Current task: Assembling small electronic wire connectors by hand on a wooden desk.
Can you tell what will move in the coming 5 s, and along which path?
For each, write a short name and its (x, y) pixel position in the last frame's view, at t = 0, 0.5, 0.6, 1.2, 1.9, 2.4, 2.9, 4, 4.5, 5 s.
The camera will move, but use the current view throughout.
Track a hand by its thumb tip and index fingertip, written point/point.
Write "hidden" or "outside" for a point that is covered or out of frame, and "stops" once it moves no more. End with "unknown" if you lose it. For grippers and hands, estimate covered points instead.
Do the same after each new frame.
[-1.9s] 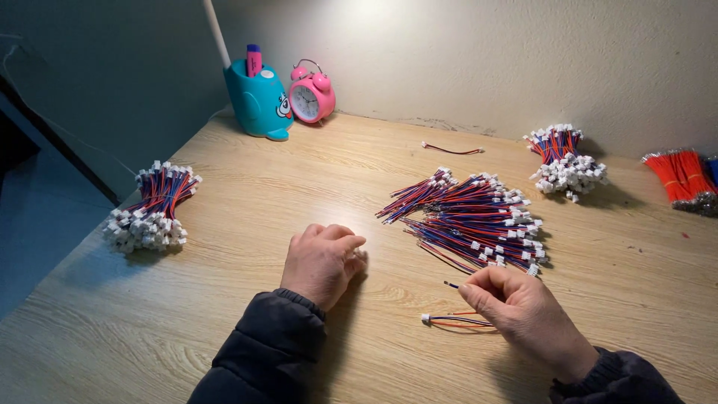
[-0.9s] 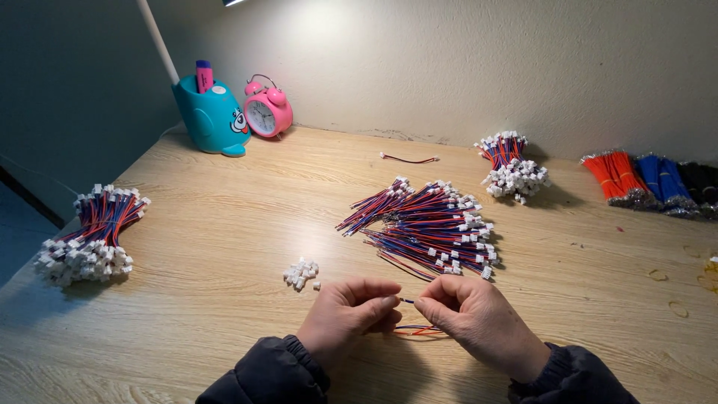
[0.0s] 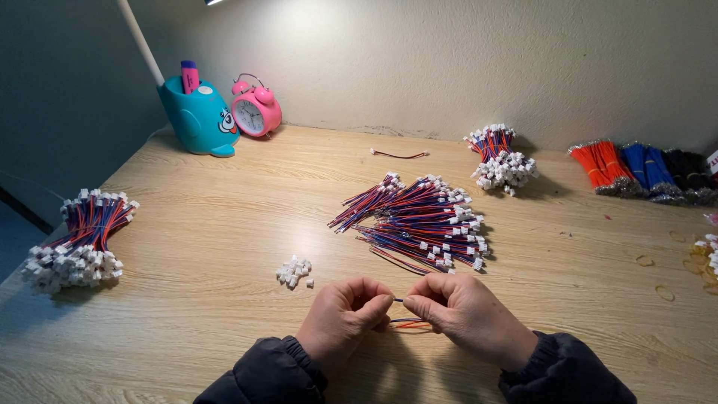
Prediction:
left hand: (391, 300)/(390, 303) (393, 297)/(394, 303) (392, 294)/(394, 300) (393, 297)/(397, 298) (387, 296)/(388, 283) stops

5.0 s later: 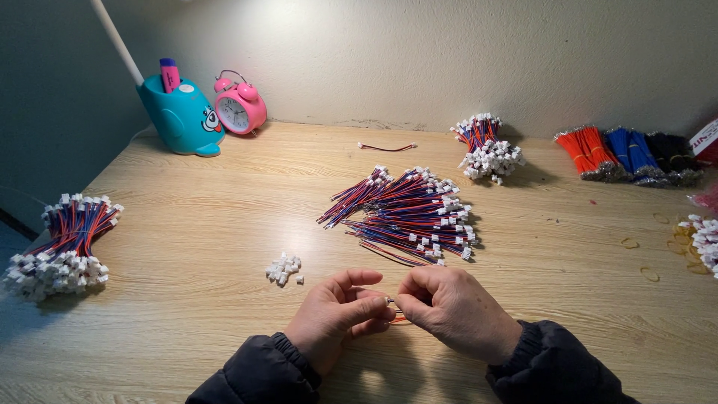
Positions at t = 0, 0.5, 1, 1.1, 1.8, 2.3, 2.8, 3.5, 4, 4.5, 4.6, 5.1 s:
three-wire cable with white plug: (396, 302) (388, 300) (373, 296) (371, 296) (378, 296) (377, 295) (363, 295) (389, 297) (380, 319) stops
three-wire cable with white plug: (388, 255) (388, 255) (388, 255) (388, 255) (388, 255) (388, 255) (388, 255) (388, 255) (399, 259) (403, 266) (407, 267) (400, 296)
small white connector housing: (388, 300) (385, 293) (381, 291) (382, 291) (383, 293) (383, 293) (378, 288) (370, 288) (371, 317) stops
left hand: (383, 301)/(375, 280) (380, 294)/(370, 272) (374, 291)/(372, 273) (375, 291)/(371, 273) (376, 294)/(371, 275) (377, 295)/(371, 276) (373, 288)/(366, 270) (370, 286)/(365, 270) (374, 289)/(379, 283) (368, 276)/(368, 253) (382, 287)/(376, 251) (390, 296)/(395, 295)
right hand: (400, 299)/(404, 310) (392, 294)/(391, 307) (399, 299)/(403, 304) (400, 297)/(404, 304) (403, 294)/(409, 302) (400, 298)/(404, 303) (389, 295)/(393, 296) (422, 263)/(420, 261) (433, 274)/(434, 274) (429, 282)/(436, 283) (430, 281)/(433, 279) (408, 302)/(399, 284)

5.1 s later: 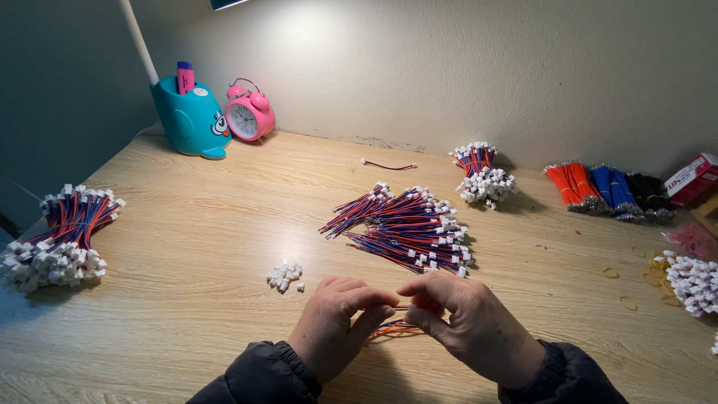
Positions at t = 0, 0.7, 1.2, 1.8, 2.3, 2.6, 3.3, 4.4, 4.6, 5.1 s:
three-wire cable with white plug: (402, 307) (395, 303) (391, 299) (389, 296) (389, 291) (388, 300) (390, 301) (388, 310) stops
small white connector housing: hidden hidden hidden hidden hidden hidden (297, 270) hidden hidden (371, 306)
left hand: (390, 307)/(395, 307) (374, 303)/(373, 312) (375, 300)/(378, 297) (374, 294)/(375, 302) (374, 290)/(375, 298) (379, 299)/(378, 304) (302, 283)/(304, 287) (373, 312)/(377, 312) (374, 311)/(372, 318) (366, 304)/(372, 297)
right hand: (408, 314)/(400, 296) (399, 307)/(401, 290) (397, 303)/(402, 320) (397, 298)/(392, 290) (396, 297)/(395, 303) (397, 303)/(392, 311) (397, 304)/(399, 316) (392, 312)/(400, 325) stops

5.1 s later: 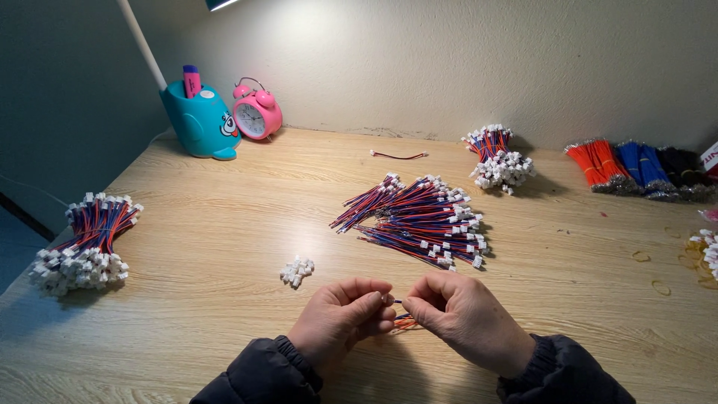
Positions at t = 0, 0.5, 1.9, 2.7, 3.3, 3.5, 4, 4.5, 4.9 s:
three-wire cable with white plug: (401, 301) (401, 300) (396, 306) (399, 297) (400, 302) (399, 302) (418, 302) (422, 339) (422, 339)
small white connector housing: (386, 299) (389, 300) (390, 306) (387, 298) (391, 302) (390, 302) (385, 301) (380, 345) (380, 345)
left hand: (380, 297)/(386, 289) (383, 300)/(380, 284) (386, 306)/(382, 286) (381, 297)/(377, 283) (387, 304)/(383, 287) (386, 302)/(382, 286) (384, 300)/(387, 288) (389, 308)/(395, 303) (380, 300)/(390, 292)
right hand: (406, 301)/(413, 313) (404, 301)/(412, 314) (394, 305)/(401, 320) (403, 308)/(411, 311) (405, 308)/(411, 313) (399, 305)/(408, 311) (425, 278)/(421, 278) (444, 275)/(449, 268) (452, 269)/(447, 264)

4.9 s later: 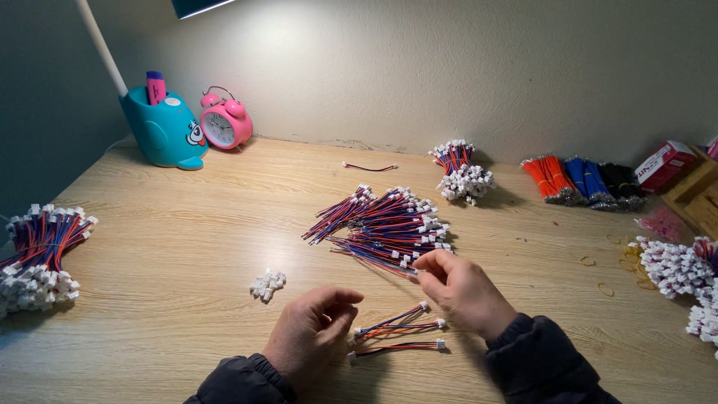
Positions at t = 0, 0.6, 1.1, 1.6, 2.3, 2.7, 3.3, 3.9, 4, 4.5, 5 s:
three-wire cable with white plug: (379, 264) (362, 302) (372, 310) (378, 296) (370, 304) (370, 299) (381, 300) (377, 302) stops
small white connector housing: hidden hidden hidden hidden hidden hidden hidden (317, 314) (317, 314) (321, 315) (334, 314)
left hand: (351, 310)/(361, 302) (367, 310)/(360, 275) (368, 311)/(369, 318) (339, 303)/(342, 315) (358, 306)/(359, 309) (353, 298)/(359, 301) (307, 278)/(303, 270) (292, 289)/(301, 278) (299, 295)/(305, 278) (323, 312)/(318, 318) (345, 304)/(346, 300)
right hand: (421, 277)/(417, 272) (378, 310)/(370, 304) (372, 317)/(367, 311) (413, 286)/(408, 274) (377, 308)/(381, 320) (377, 303)/(370, 304) (387, 303)/(386, 311) (383, 305)/(384, 314) (382, 306)/(383, 315) (380, 308)/(383, 317) (378, 308)/(383, 322)

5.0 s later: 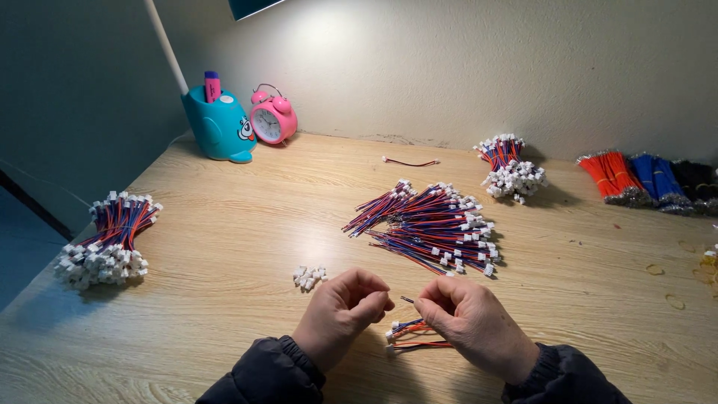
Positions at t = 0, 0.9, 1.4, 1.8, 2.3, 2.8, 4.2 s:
small white connector housing: (373, 305) (398, 304) (400, 305) (404, 307) (401, 304) (396, 301) (395, 299)
left hand: (385, 296)/(386, 293) (398, 304)/(396, 295) (396, 307)/(396, 299) (399, 309)/(400, 302) (397, 306)/(399, 299) (393, 302)/(395, 296) (394, 300)/(395, 297)

